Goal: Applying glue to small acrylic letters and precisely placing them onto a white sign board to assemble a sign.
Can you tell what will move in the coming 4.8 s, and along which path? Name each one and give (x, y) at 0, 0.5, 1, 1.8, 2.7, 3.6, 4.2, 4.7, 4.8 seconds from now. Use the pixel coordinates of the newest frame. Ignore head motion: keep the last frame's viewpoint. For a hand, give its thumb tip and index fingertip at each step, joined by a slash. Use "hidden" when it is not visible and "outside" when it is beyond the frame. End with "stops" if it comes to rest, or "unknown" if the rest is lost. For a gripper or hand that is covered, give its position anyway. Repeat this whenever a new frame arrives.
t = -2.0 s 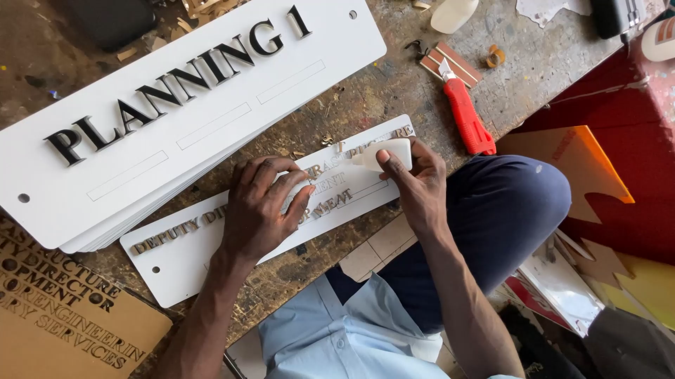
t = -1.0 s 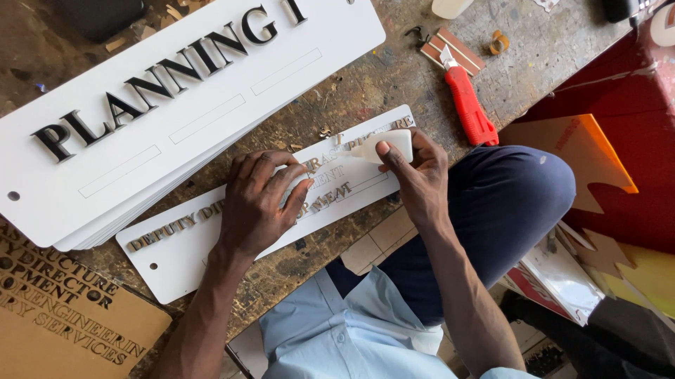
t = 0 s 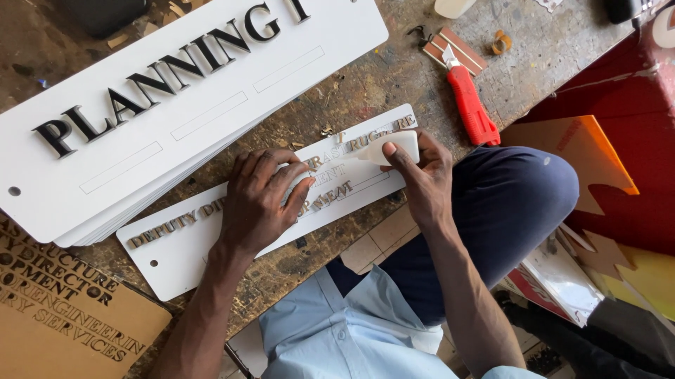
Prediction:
small white glue bottle: (392, 148) (387, 150) (387, 149) (404, 143) (384, 84) (379, 80) stops
left hand: (309, 177)/(306, 169) (309, 177)/(306, 169) (309, 176)/(305, 168) (309, 177)/(306, 168) (330, 164)/(324, 148) (331, 161)/(328, 152) (322, 160)/(328, 150) stops
right hand: (383, 144)/(387, 143) (378, 145)/(382, 146) (377, 145)/(381, 147) (403, 137)/(399, 132) (374, 94)/(379, 69) (344, 163)/(341, 159) (340, 162)/(337, 158) (338, 163)/(335, 160) (337, 165)/(333, 162)

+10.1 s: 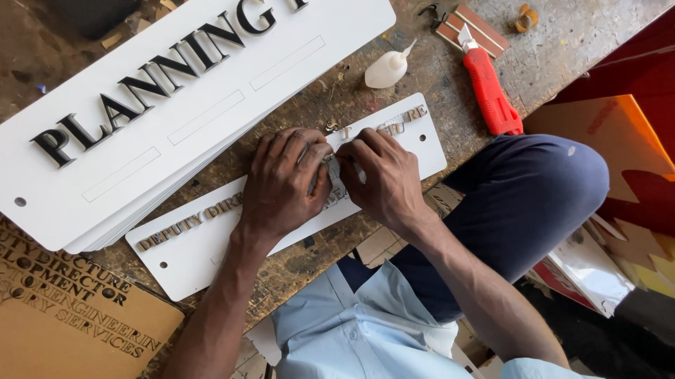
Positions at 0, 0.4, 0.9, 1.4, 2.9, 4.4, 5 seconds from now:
small white glue bottle: (386, 69) (386, 69) (386, 69) (386, 69) (417, 156) (409, 147) (409, 147)
small acrylic letter S: (331, 127) (331, 127) (331, 127) (331, 127) (306, 138) (328, 151) (326, 150)
left hand: (320, 163)/(331, 150) (320, 163)/(330, 152) (320, 166)/(329, 149) (318, 165)/(322, 144) (308, 144)/(308, 126) (324, 156)/(329, 132) (323, 154)/(328, 132)
right hand: (341, 161)/(339, 158) (346, 158)/(342, 154) (377, 133)/(375, 128) (385, 92)/(405, 40) (408, 168)/(421, 132) (397, 146)/(404, 136) (396, 147)/(403, 138)

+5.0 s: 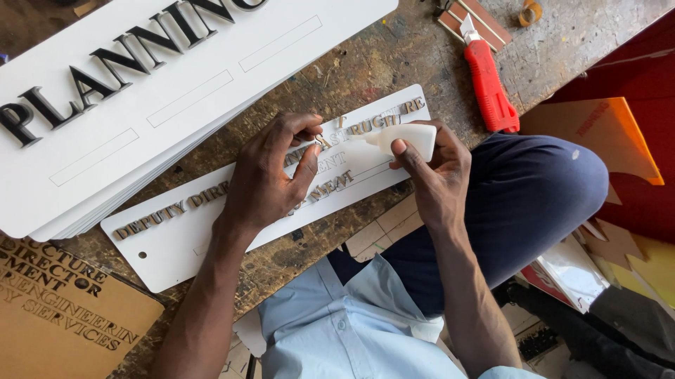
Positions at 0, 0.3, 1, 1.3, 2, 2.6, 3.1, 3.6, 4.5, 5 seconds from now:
small white glue bottle: (406, 141) (406, 141) (404, 141) (401, 141) (407, 142) (403, 146) (423, 138) (414, 111) (386, 50) (386, 50)
small acrylic letter S: (320, 141) (320, 140) (320, 140) (321, 140) (321, 141) (323, 141) (324, 144) (326, 150) (333, 146) (340, 149)
left hand: (317, 145)/(323, 123) (317, 147)/(324, 122) (316, 146)/(325, 123) (316, 145)/(325, 121) (318, 145)/(324, 122) (318, 146)/(325, 122) (322, 150)/(327, 124) (325, 155)/(332, 129) (331, 151)/(332, 128) (337, 157)/(339, 135)
right hand: (393, 141)/(400, 132) (394, 140)/(400, 131) (390, 141)/(397, 131) (389, 142)/(395, 133) (394, 143)/(400, 133) (389, 146)/(396, 136) (421, 140)/(422, 125) (392, 129)/(408, 89) (354, 152)/(342, 143) (351, 156)/(343, 151)

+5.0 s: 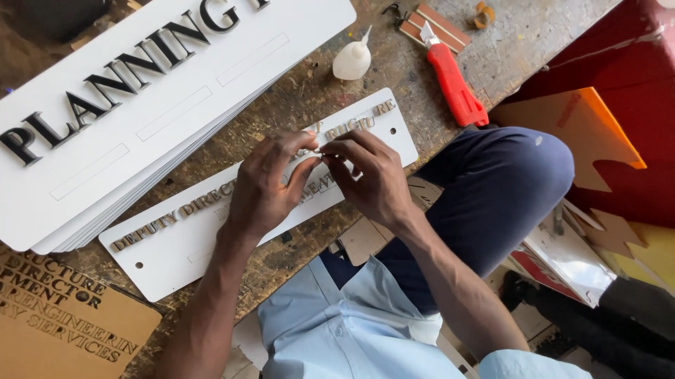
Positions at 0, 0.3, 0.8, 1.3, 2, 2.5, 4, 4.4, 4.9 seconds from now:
left hand: (317, 160)/(314, 139) (314, 156)/(316, 133) (310, 149)/(317, 123) (307, 147)/(318, 119) (312, 145)/(320, 121) (313, 144)/(321, 120) (311, 150)/(319, 120) stops
right hand: (329, 158)/(320, 153) (326, 153)/(321, 148) (327, 149)/(321, 142) (323, 147)/(319, 143) (328, 143)/(323, 139) (327, 146)/(319, 141) (326, 146)/(318, 144) stops

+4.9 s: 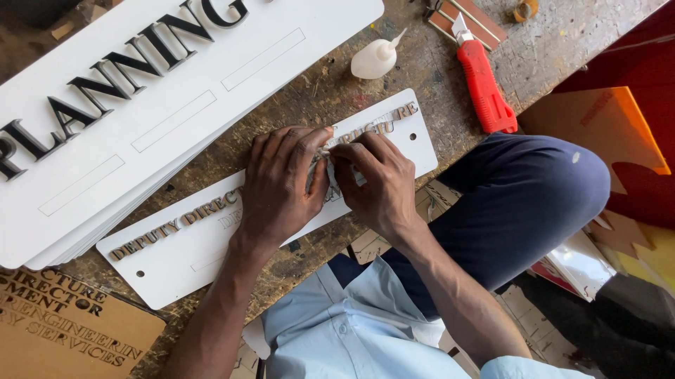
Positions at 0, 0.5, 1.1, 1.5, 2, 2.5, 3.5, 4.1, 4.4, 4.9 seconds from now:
small white glue bottle: (373, 59) (373, 59) (373, 59) (373, 59) (373, 59) (373, 59) (379, 78) (393, 95) (385, 105) (352, 140)
small acrylic letter T: hidden hidden (326, 138) (326, 138) (326, 138) (326, 138) hidden hidden (318, 135) (308, 161)
left hand: (319, 157)/(332, 132) (317, 159)/(332, 130) (302, 165)/(323, 142) (274, 156)/(283, 134) (295, 164)/(313, 143) (277, 155)/(294, 142) (313, 143)/(317, 134) (317, 148)/(315, 133) (324, 138)/(317, 129) (309, 140)/(309, 124)
right hand: (340, 154)/(331, 157) (340, 155)/(333, 155) (359, 143)/(357, 142) (365, 144)/(361, 142) (437, 130)/(440, 123) (411, 145)/(411, 138) (370, 96)/(385, 65) (383, 114)/(397, 94) (379, 123)/(390, 89) (347, 165)/(356, 147)

